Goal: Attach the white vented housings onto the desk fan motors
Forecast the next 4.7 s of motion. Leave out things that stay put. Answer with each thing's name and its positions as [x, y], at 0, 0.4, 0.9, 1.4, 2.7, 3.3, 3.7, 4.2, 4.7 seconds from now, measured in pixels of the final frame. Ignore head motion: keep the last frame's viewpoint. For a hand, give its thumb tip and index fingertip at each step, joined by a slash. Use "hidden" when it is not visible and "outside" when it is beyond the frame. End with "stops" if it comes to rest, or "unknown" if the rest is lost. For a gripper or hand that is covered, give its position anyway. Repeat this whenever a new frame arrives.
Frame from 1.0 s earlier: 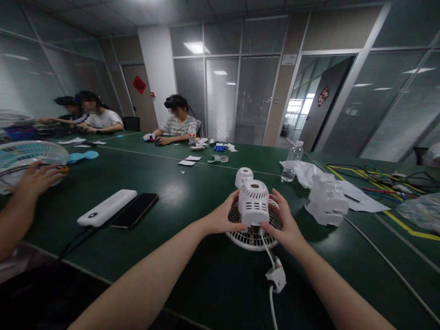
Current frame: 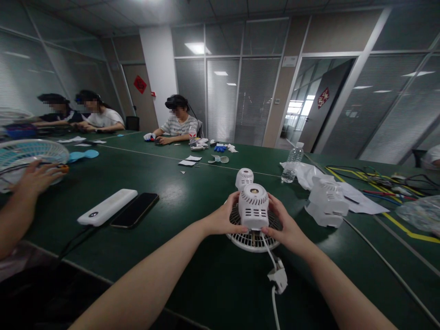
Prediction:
white fan grille with motor and cord: [253, 232] [252, 230] [251, 227] [250, 227] [250, 228] [252, 227] [246, 229] [244, 229] [238, 233]
left hand: [246, 232]/[244, 192] [245, 228]/[240, 187] [243, 223]/[238, 188] [241, 224]/[242, 193] [241, 224]/[241, 192] [236, 224]/[240, 191] [236, 213]/[236, 201] [239, 221]/[241, 186] [236, 224]/[238, 195]
right hand: [263, 227]/[267, 194] [261, 225]/[267, 193] [259, 220]/[267, 193] [262, 227]/[266, 195] [263, 223]/[265, 193] [270, 213]/[270, 195] [258, 223]/[267, 203] [260, 224]/[264, 197] [257, 228]/[263, 196]

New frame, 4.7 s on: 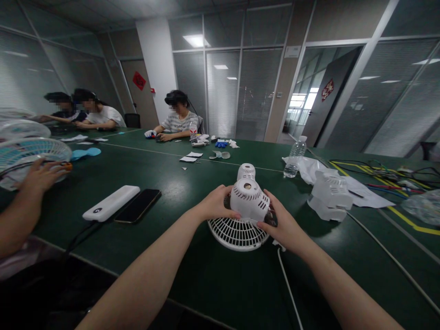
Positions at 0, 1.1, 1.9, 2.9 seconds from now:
white fan grille with motor and cord: [241, 227] [241, 227] [244, 224] [246, 219]
left hand: [238, 218]/[240, 190] [237, 218]/[244, 188] [237, 215]/[237, 187] [231, 198]/[235, 195]
right hand: [260, 222]/[265, 190] [261, 222]/[262, 192] [261, 228]/[265, 192] [269, 217]/[261, 209]

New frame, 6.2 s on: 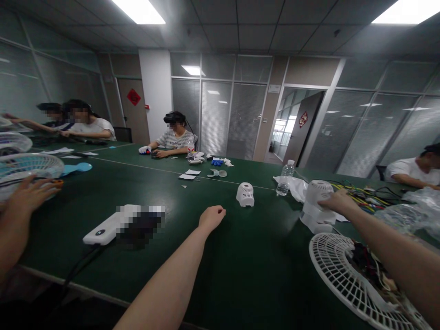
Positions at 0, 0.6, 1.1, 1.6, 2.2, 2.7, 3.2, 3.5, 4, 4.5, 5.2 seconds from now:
white fan grille with motor and cord: [364, 278] [326, 265] [299, 256] [248, 226] [248, 226] [249, 223] [250, 223] [254, 224] [258, 232] stops
white vented motor housing: [245, 194] [245, 194] [245, 194] [245, 194] [245, 194] [245, 191] [274, 195] [275, 196] [260, 203] [254, 207] [254, 207]
left hand: [225, 210]/[224, 215] [225, 210]/[224, 215] [228, 213]/[227, 215] [234, 213]/[237, 207] [234, 211]/[237, 206] [236, 211]/[239, 206] [240, 214]/[243, 206] [242, 215]/[244, 203] [249, 217]/[247, 196] [248, 217]/[241, 194] [250, 226]/[243, 197]

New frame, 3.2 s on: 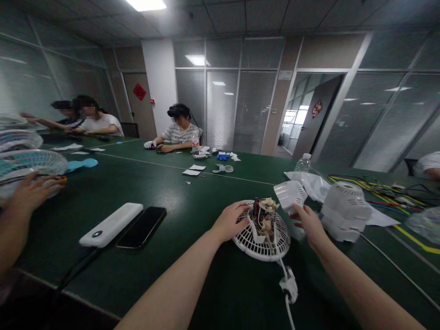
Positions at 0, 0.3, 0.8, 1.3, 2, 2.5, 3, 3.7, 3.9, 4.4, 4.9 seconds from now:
white fan grille with motor and cord: [261, 229] [266, 231] [272, 244] stops
white vented motor housing: [290, 195] [292, 198] [273, 207] [265, 211] [265, 210] [265, 208] [265, 210] [267, 216] stops
left hand: [249, 218]/[252, 208] [251, 219]/[254, 205] [261, 224]/[258, 198] [259, 223]/[251, 194] [262, 234]/[253, 198] [261, 228]/[250, 197] [264, 233]/[255, 199] [263, 242]/[254, 201] [264, 242]/[255, 201] [264, 240]/[253, 197] [263, 238]/[257, 202]
right hand: [293, 203]/[292, 204] [298, 212]/[293, 208] [281, 227]/[284, 209] [279, 229]/[279, 208] [281, 231]/[281, 209] [281, 234]/[282, 209] [279, 230]/[279, 210] [282, 236]/[283, 212] [280, 234]/[281, 210] [279, 232]/[279, 208] [279, 231]/[278, 208]

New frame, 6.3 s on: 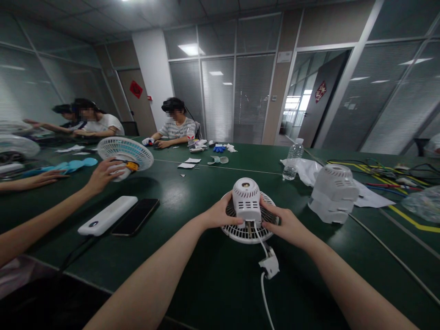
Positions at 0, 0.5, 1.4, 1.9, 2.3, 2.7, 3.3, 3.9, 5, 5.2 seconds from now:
white fan grille with motor and cord: [248, 224] [249, 224] [249, 224] [249, 224] [248, 226] [246, 229] [246, 231] [249, 222] [251, 216] [252, 216]
left hand: [242, 223]/[241, 191] [242, 226]/[241, 193] [244, 222]/[242, 189] [239, 225]/[240, 191] [237, 208]/[235, 200] [241, 218]/[240, 187] [242, 221]/[244, 194] [242, 215]/[237, 192] [237, 204]/[236, 192] [237, 203]/[235, 192]
right hand: [264, 222]/[259, 198] [258, 224]/[259, 196] [259, 215]/[261, 190] [262, 213]/[263, 194] [260, 218]/[269, 193] [261, 221]/[264, 196] [263, 224]/[263, 199] [261, 220]/[268, 192] [271, 218]/[265, 197] [271, 221]/[264, 198]

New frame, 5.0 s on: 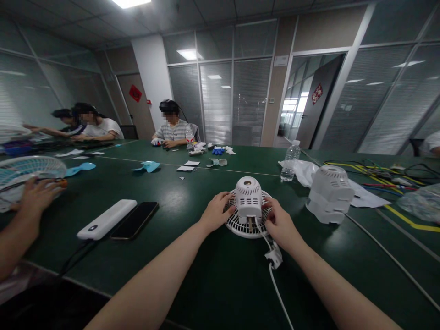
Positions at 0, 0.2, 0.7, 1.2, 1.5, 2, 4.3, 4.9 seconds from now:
white fan grille with motor and cord: [248, 217] [250, 217] [251, 218] [252, 226] [281, 258] [413, 311] [389, 279] [389, 279]
white vented motor housing: [332, 184] [332, 184] [332, 184] [332, 184] [332, 184] [332, 184] [302, 181] [244, 177]
white vented motor housing: [248, 197] [248, 197] [251, 200] [253, 206] [289, 236] [432, 282] [302, 167] [240, 165]
stack of white vented housings: [328, 204] [328, 204] [328, 204] [328, 204] [328, 204] [328, 204] [299, 194] [244, 189]
left hand: [235, 206]/[234, 194] [235, 205]/[233, 194] [231, 209]/[232, 200] [220, 212]/[218, 203] [206, 207]/[208, 202] [208, 208]/[210, 203] [210, 207]/[215, 204] [213, 208]/[216, 204]
right hand: [268, 219]/[262, 198] [268, 222]/[261, 199] [274, 224]/[272, 199] [247, 228]/[270, 206] [291, 265]/[308, 236] [425, 313]/outside [290, 186]/[309, 181] [238, 198]/[255, 187]

